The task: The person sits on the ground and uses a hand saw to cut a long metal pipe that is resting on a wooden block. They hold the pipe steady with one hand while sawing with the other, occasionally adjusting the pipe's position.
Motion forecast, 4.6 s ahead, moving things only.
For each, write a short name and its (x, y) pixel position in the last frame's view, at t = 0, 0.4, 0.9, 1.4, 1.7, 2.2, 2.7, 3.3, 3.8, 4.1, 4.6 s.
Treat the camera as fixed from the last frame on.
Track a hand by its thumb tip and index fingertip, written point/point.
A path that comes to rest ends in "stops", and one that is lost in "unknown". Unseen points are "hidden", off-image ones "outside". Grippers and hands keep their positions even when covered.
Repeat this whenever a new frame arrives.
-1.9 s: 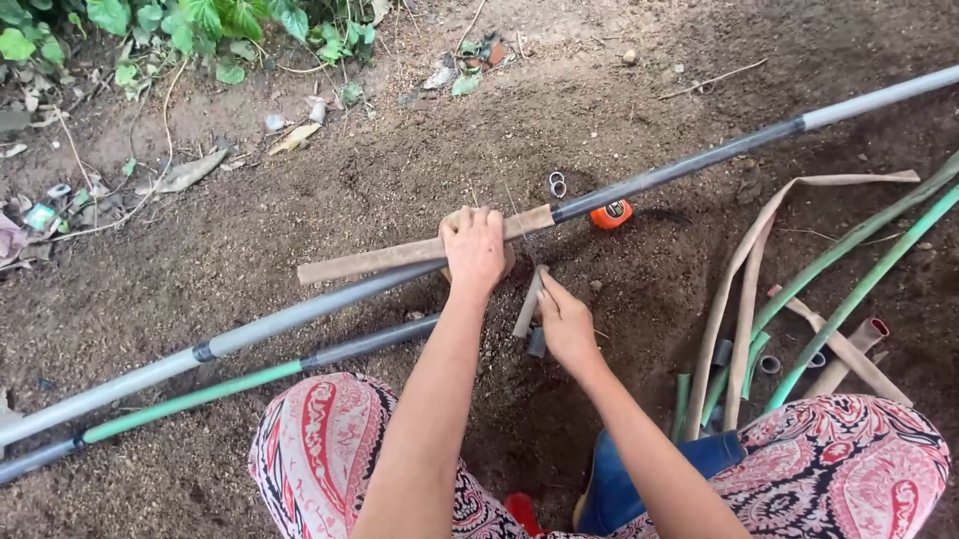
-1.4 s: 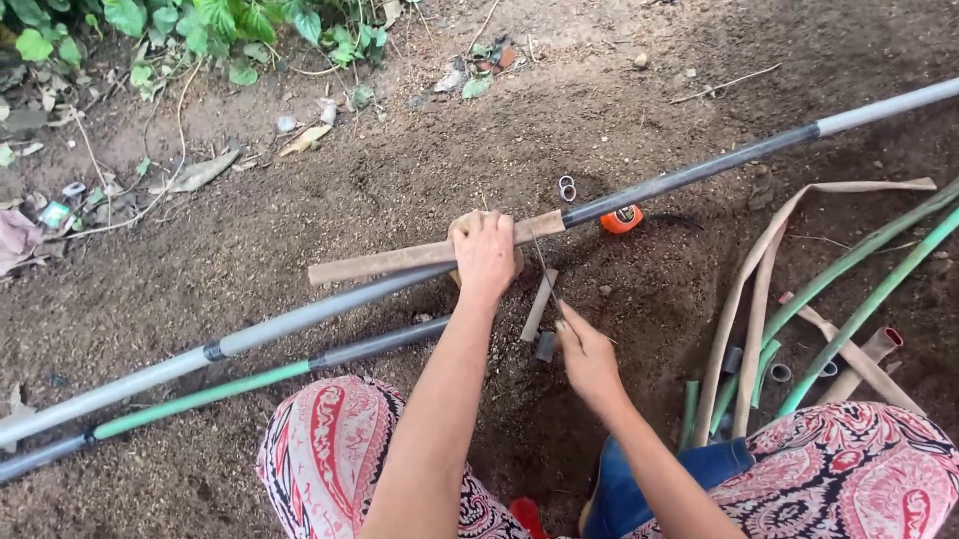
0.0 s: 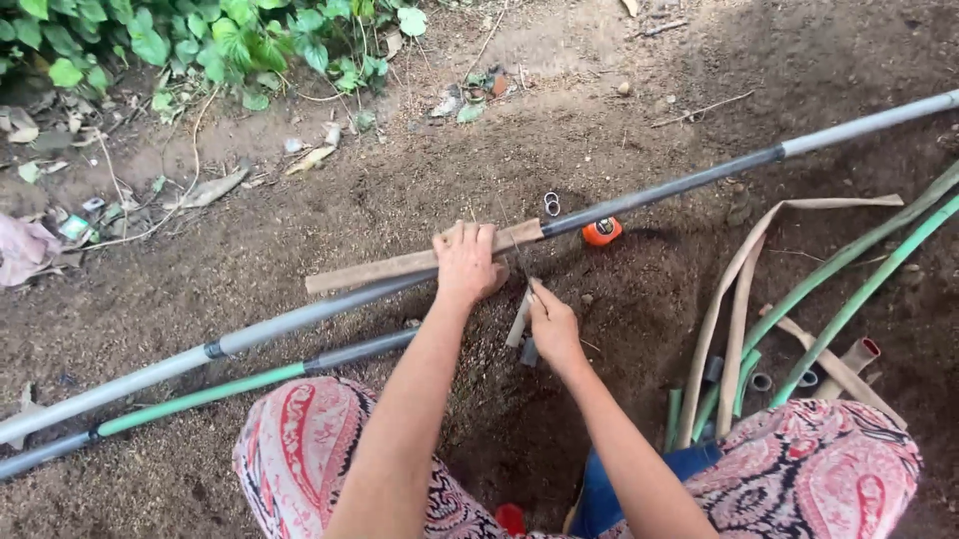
thin hacksaw blade: (520, 259) (556, 258) (557, 257) (494, 253) (482, 237) (493, 202) (492, 143) (490, 144) (499, 174) (483, 249) (484, 268)
long grey and black pipe: (494, 246) (525, 251) (525, 251) (478, 258) (471, 241) (457, 221) (469, 223) (470, 225) (471, 228) (465, 226) (462, 233)
flat tan hose piece: (424, 260) (468, 247) (479, 253) (479, 253) (376, 234) (362, 208) (365, 213) (366, 215) (374, 222) stops
left hand: (494, 257)/(488, 225) (447, 254)/(437, 226) (432, 214)/(410, 169) (472, 275)/(460, 229) (463, 252)/(455, 217) (450, 236)/(443, 205) (451, 229)/(456, 206) (451, 226)/(451, 215) (459, 245)/(453, 214) (463, 233)/(443, 212) (462, 242)/(442, 216)
right hand: (539, 299)/(533, 278) (567, 291)/(561, 274) (561, 293)/(559, 273) (511, 302)/(508, 283) (492, 277)/(492, 260) (495, 235)/(502, 220) (495, 214)/(499, 200) (499, 209)/(500, 197) (505, 224)/(505, 209) (498, 300)/(503, 273) (501, 330)/(505, 303)

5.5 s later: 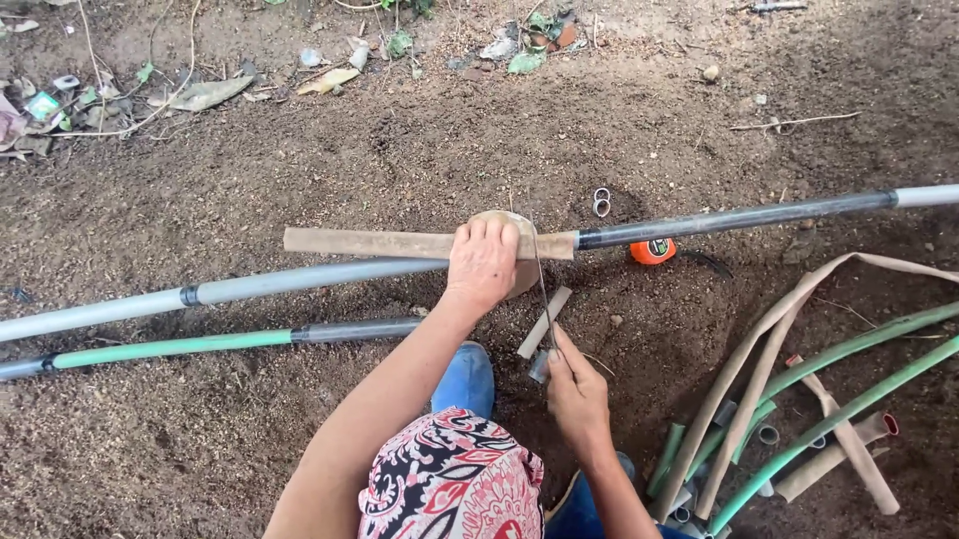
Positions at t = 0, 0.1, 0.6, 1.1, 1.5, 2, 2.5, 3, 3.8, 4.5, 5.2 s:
thin hacksaw blade: (544, 292) (543, 288) (540, 251) (569, 268) (547, 298) (549, 295) (546, 284) (546, 292) (543, 276) (553, 288) (549, 291)
right hand: (552, 352)/(553, 325) (554, 346)/(552, 319) (550, 319)/(549, 296) (567, 345)/(573, 304) (552, 376)/(560, 341) (556, 389)/(565, 353) (556, 359)/(555, 331) (555, 368)/(554, 339) (551, 333)/(551, 306) (560, 367)/(568, 334) (554, 371)/(562, 337)

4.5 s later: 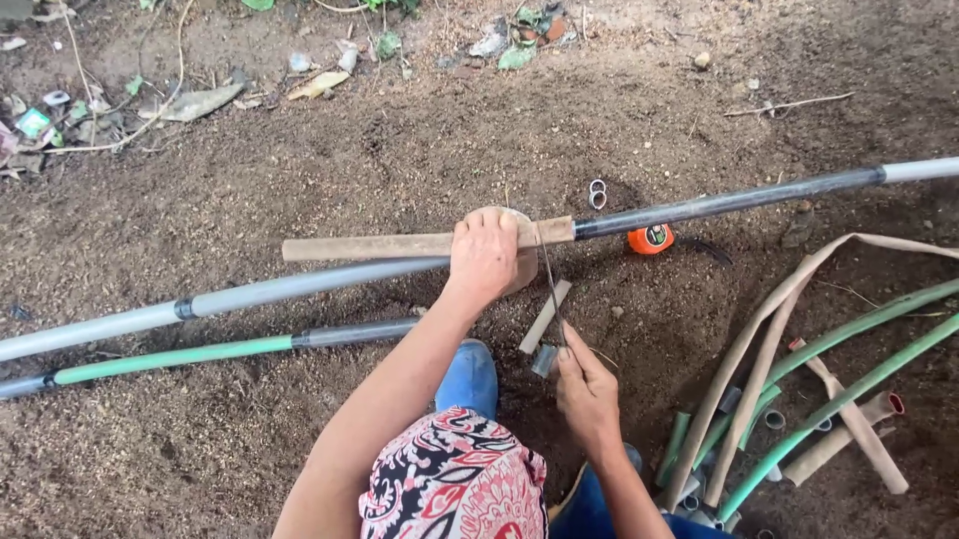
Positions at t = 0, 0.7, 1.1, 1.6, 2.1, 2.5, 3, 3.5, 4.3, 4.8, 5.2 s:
thin hacksaw blade: (550, 280) (546, 283) (545, 283) (541, 263) (542, 277) (541, 270) (541, 278) stops
right hand: (560, 359)/(567, 325) (554, 362)/(562, 328) (556, 356)/(557, 327) (550, 321)/(549, 296) (549, 340)/(552, 310) (548, 331)/(552, 300) (552, 339)/(549, 311) (550, 354)/(551, 324) (550, 356)/(553, 324) (554, 347)/(552, 316) (554, 348)/(553, 318)

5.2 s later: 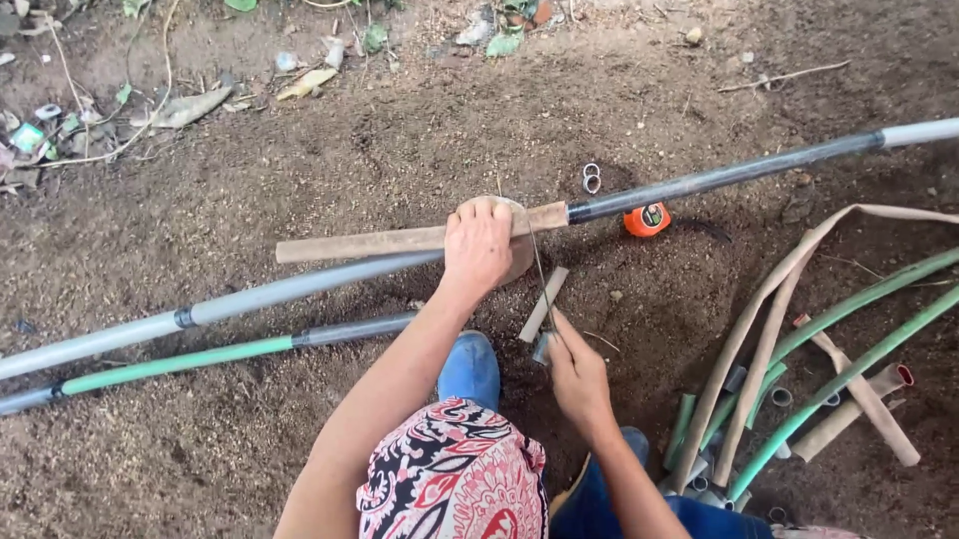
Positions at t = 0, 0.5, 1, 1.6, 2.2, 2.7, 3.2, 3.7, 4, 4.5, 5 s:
thin hacksaw blade: (541, 275) (533, 253) (535, 269) (540, 273) (530, 255) (535, 272) (535, 282) (535, 271) (535, 282) (537, 272) (534, 251)
right hand: (552, 339)/(549, 310) (549, 316)/(544, 288) (546, 329)/(543, 301) (552, 339)/(551, 309) (542, 319)/(542, 290) (547, 323)/(542, 296) (547, 350)/(544, 320) (549, 334)/(544, 308) (549, 353)/(547, 321) (545, 348)/(545, 313) (547, 315)/(543, 287)

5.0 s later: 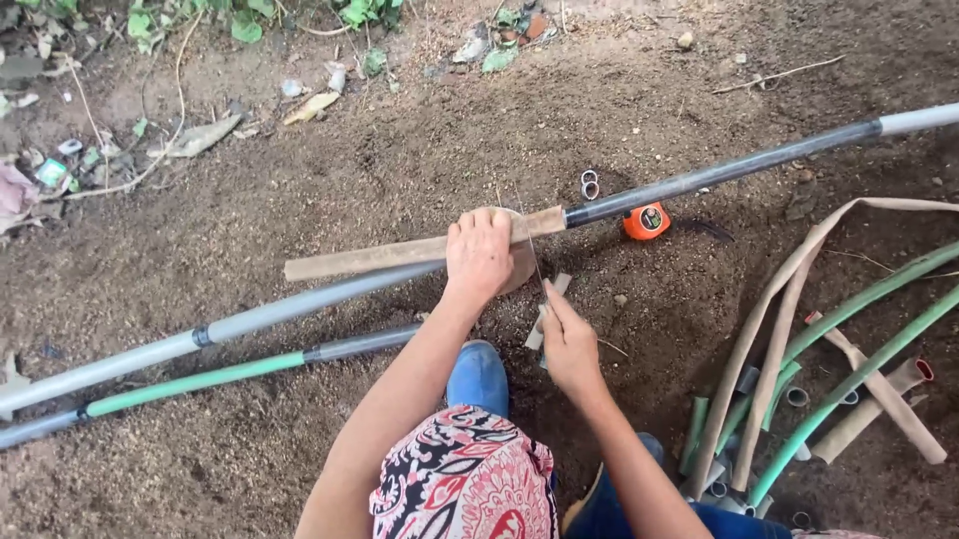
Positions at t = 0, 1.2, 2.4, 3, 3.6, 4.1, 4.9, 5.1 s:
thin hacksaw blade: (533, 255) (534, 258) (534, 253) (541, 282) (536, 255) (539, 264) (538, 268) (543, 282)
right hand: (548, 317)/(544, 290) (549, 320)/(544, 294) (548, 309)/(545, 284) (553, 342)/(552, 312) (549, 317)/(547, 289) (550, 323)/(549, 295) (552, 327)/(550, 300) (556, 345)/(552, 315)

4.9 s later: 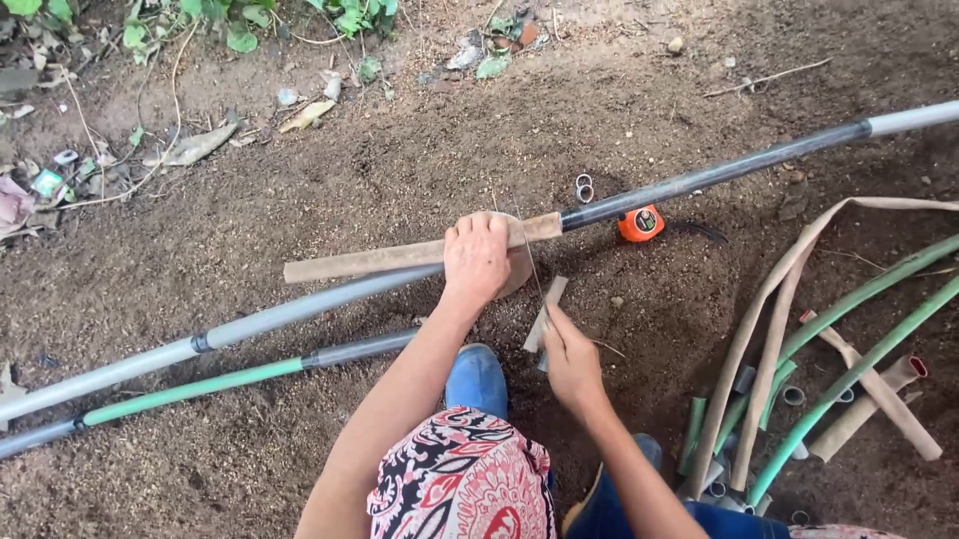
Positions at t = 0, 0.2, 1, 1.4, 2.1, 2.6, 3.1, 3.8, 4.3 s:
thin hacksaw blade: (535, 273) (541, 286) (532, 262) (534, 251) (531, 250) (535, 255) (535, 245) (543, 271) (536, 250)
right hand: (549, 330)/(547, 304) (553, 348)/(550, 318) (546, 321)/(541, 292) (553, 311)/(547, 283) (548, 308)/(540, 282) (551, 308)/(545, 282) (548, 295)/(544, 271) (555, 329)/(552, 302) (555, 313)/(549, 283)

